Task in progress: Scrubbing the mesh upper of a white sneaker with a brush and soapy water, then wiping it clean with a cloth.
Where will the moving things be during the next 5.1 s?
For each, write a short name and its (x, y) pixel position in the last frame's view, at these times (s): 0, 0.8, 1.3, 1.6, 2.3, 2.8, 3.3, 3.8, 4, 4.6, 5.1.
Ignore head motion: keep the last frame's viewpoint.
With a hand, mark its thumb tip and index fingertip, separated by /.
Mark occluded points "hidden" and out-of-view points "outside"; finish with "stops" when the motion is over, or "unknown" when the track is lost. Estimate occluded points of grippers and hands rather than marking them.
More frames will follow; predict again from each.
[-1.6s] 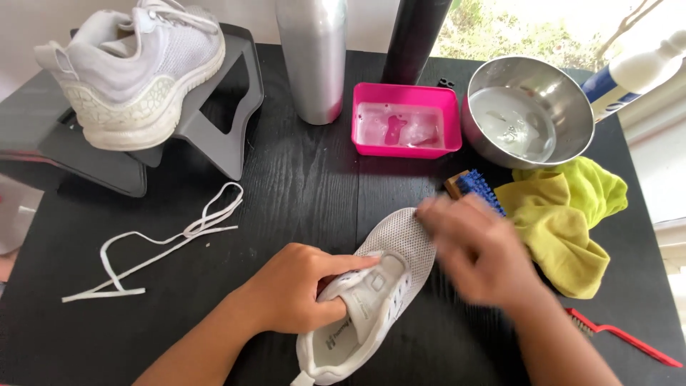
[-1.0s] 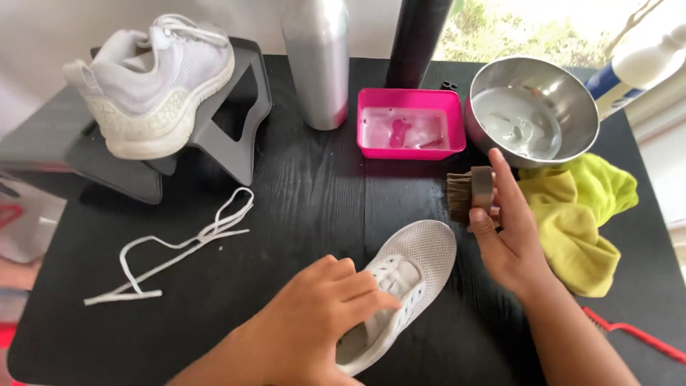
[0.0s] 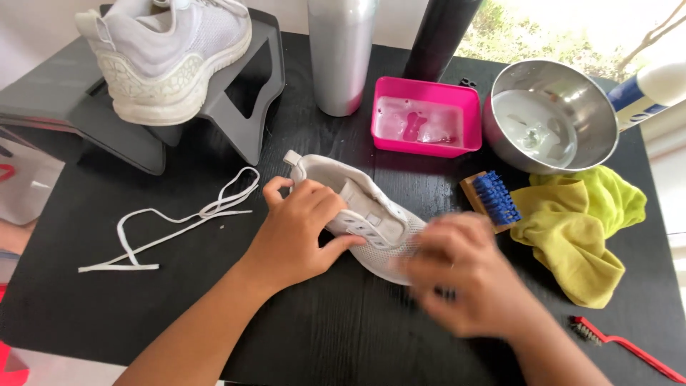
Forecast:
white unlaced mesh sneaker: (364, 218) (369, 218) (367, 217) (366, 217) (369, 213) (369, 215) (369, 215) (366, 215) (366, 216) (353, 210) (352, 211)
wooden brush with dark bristles: (442, 281) (463, 231) (430, 278) (436, 279) (431, 281) (459, 236) (455, 275) (447, 265) (468, 289) (485, 255) (486, 220)
left hand: (365, 244)/(336, 222) (371, 255)/(339, 215) (371, 250)/(339, 215) (375, 246)/(340, 209) (368, 235)/(335, 214) (367, 235)/(335, 214) (368, 236)/(335, 214) (367, 235)/(334, 216) (366, 233)/(331, 216) (344, 225)/(315, 213) (342, 229)/(318, 211)
right hand: (418, 285)/(399, 265) (431, 235)/(428, 223) (405, 289)/(399, 258) (411, 284)/(410, 253) (412, 282)/(410, 256) (425, 243)/(428, 224) (421, 266)/(416, 245) (410, 265)/(408, 243) (430, 282)/(421, 257) (442, 257)/(438, 244) (471, 240)/(483, 206)

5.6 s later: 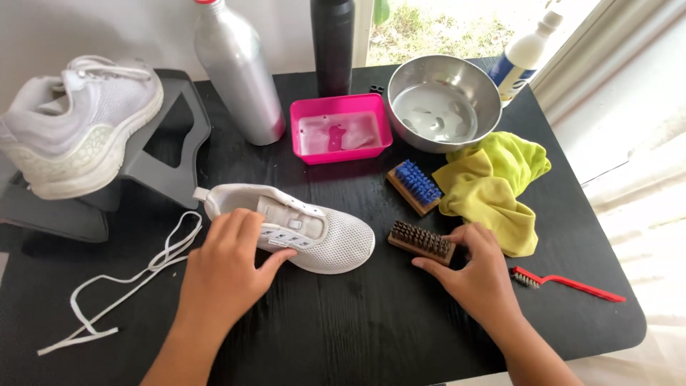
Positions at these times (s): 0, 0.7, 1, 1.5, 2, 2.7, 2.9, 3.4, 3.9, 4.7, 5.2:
white unlaced mesh sneaker: (289, 228) (298, 239) (309, 255) (314, 273) (295, 260) (299, 246) (293, 250) (291, 252) (287, 249) (280, 246) (257, 249)
yellow cloth: (488, 202) (517, 190) (393, 280) (409, 297) (375, 271) (388, 264) (348, 278) (359, 278) (336, 272) (350, 275) (467, 253)
left hand: (294, 255)/(257, 232) (319, 281)/(288, 238) (360, 312)/(308, 283) (352, 330)/(300, 320) (337, 298)/(289, 302) (299, 263)/(285, 282) (311, 285)/(282, 279) (313, 281)/(278, 274) (296, 262)/(276, 274) (298, 269)/(271, 262) (278, 269)/(241, 272)
right hand: (417, 262)/(447, 242) (518, 215)/(531, 206) (410, 309)/(409, 258) (399, 336)/(422, 322) (381, 273)/(396, 240) (386, 289)/(366, 254) (346, 305)/(327, 261) (383, 292)/(359, 270) (346, 296)/(349, 273) (358, 312)/(379, 250) (491, 258)/(515, 252)

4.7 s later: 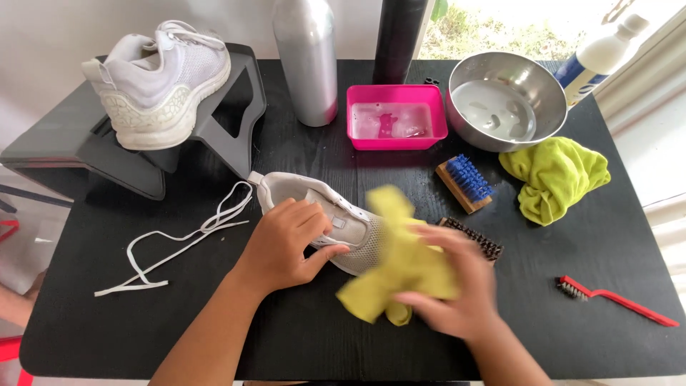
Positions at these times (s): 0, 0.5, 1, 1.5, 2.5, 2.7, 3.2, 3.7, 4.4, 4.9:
white unlaced mesh sneaker: (332, 223) (314, 222) (322, 227) (336, 237) (324, 234) (322, 241) (312, 232) (317, 242) (323, 233) (332, 240)
yellow cloth: (399, 261) (518, 256) (416, 252) (421, 259) (459, 228) (388, 250) (379, 235) (394, 246) (459, 228) (441, 234)
left hand: (349, 248)/(322, 238) (333, 243)/(297, 242) (347, 265)/(316, 269) (363, 258)/(327, 256) (345, 247)/(309, 249) (357, 262)/(322, 267) (340, 245)/(311, 253) (355, 260)/(319, 266) (353, 262)/(311, 263) (361, 268)/(318, 266)
right hand: (404, 297)/(431, 240) (546, 263)/(573, 259) (420, 271)/(447, 218) (430, 256)/(439, 241) (431, 267)/(451, 224) (389, 274)/(389, 240) (386, 285)/(380, 234) (415, 264)/(398, 256) (441, 253)/(446, 246) (420, 259)/(430, 254)

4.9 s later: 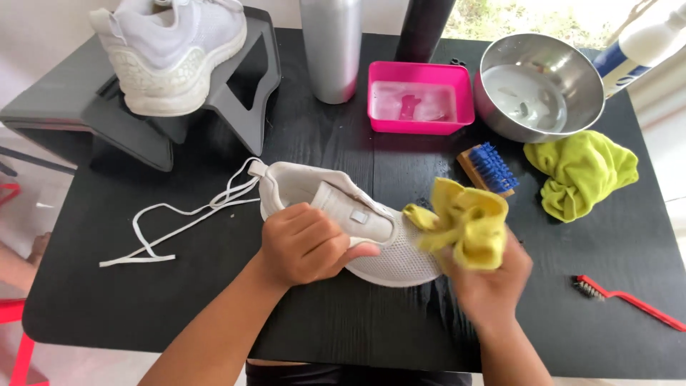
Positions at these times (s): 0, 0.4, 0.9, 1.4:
white unlaced mesh sneaker: (349, 224) (344, 224) (338, 217) (333, 208)
yellow cloth: (463, 223) (433, 247) (399, 251) (388, 252)
left hand: (378, 255)/(334, 250) (380, 253)/(334, 248) (367, 240)/(329, 234) (357, 260)/(373, 246)
right hand: (439, 249)/(449, 244) (425, 251)/(426, 237) (396, 281)/(394, 260) (378, 268)/(387, 256)

